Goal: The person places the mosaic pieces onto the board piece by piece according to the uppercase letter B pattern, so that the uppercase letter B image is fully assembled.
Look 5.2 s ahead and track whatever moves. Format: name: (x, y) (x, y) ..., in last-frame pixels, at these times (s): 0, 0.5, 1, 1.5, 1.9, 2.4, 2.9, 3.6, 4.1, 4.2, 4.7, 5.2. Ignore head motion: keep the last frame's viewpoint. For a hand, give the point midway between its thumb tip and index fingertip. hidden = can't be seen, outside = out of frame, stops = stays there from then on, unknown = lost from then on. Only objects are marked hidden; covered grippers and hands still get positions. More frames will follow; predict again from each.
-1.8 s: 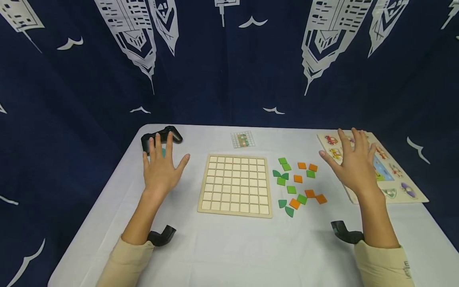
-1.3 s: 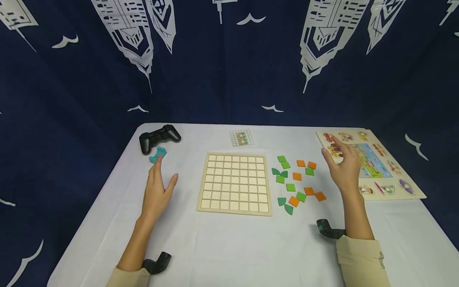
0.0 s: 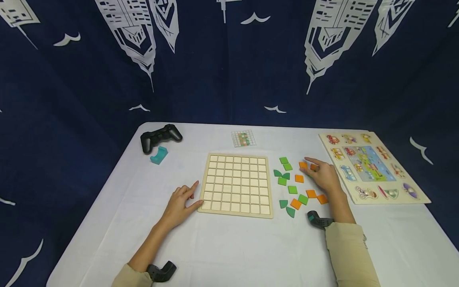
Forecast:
orange square tile: (303, 165) (302, 165) (302, 165) (296, 161) (283, 158) (251, 156) (232, 154) (230, 164) stops
left hand: (206, 191) (206, 192) (206, 195) (206, 196) (207, 197) (209, 201) stops
right hand: (307, 164) (307, 165) (307, 166) (301, 162) (288, 159) (257, 157) (237, 155) (234, 164) stops

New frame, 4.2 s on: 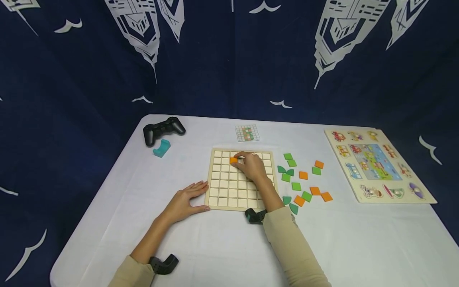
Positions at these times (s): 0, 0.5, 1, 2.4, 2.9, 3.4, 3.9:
right hand: (238, 160) (238, 160) (239, 160) (298, 160) (298, 162) (298, 162) (292, 155)

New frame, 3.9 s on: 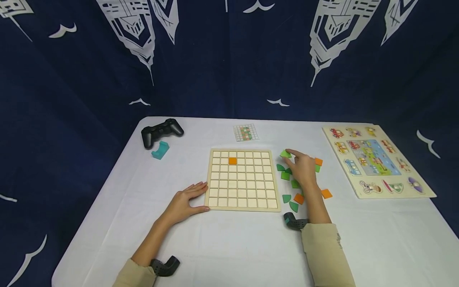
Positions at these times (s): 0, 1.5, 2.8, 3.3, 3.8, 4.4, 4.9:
light green square tile: (285, 155) (241, 160) stops
right hand: (290, 154) (244, 160) (251, 157) (281, 159) (287, 164) (284, 166) (284, 167)

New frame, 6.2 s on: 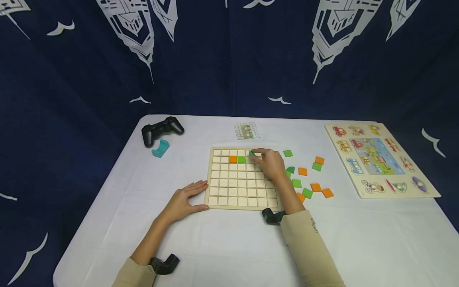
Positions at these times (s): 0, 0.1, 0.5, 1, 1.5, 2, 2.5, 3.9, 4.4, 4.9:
orange square tile: (303, 171) (303, 171) (303, 171) (303, 171) (303, 171) (303, 171) (303, 171) (260, 165) (249, 165) (251, 166)
right hand: (256, 154) (254, 156) (253, 159) (252, 159) (257, 159) (283, 162) (305, 170) (264, 166) (253, 165) (255, 166)

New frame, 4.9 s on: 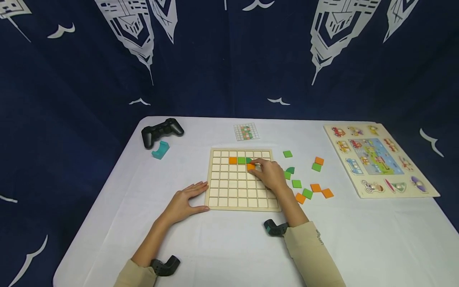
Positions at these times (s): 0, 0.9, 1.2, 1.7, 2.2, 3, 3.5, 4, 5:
dark green quarter-circle tile: (290, 170) (290, 170) (290, 170) (290, 170) (289, 166) (286, 165) (284, 163) (288, 166) (279, 165)
right hand: (255, 167) (255, 167) (269, 165) (295, 167) (294, 165) (295, 165) (287, 162) (295, 166) (283, 166)

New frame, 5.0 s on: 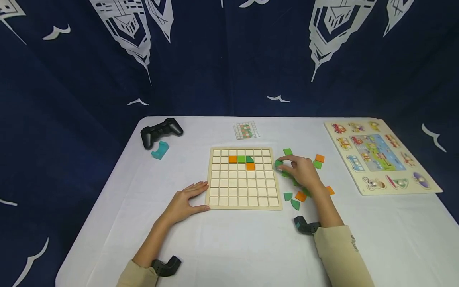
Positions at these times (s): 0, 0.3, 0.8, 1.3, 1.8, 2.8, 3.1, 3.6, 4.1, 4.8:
dark green quarter-circle tile: (279, 163) (260, 169) (249, 174) stops
right hand: (283, 164) (265, 169) (254, 173) (253, 173) (254, 174) (267, 170) (285, 170) (293, 173) (292, 174) (288, 172)

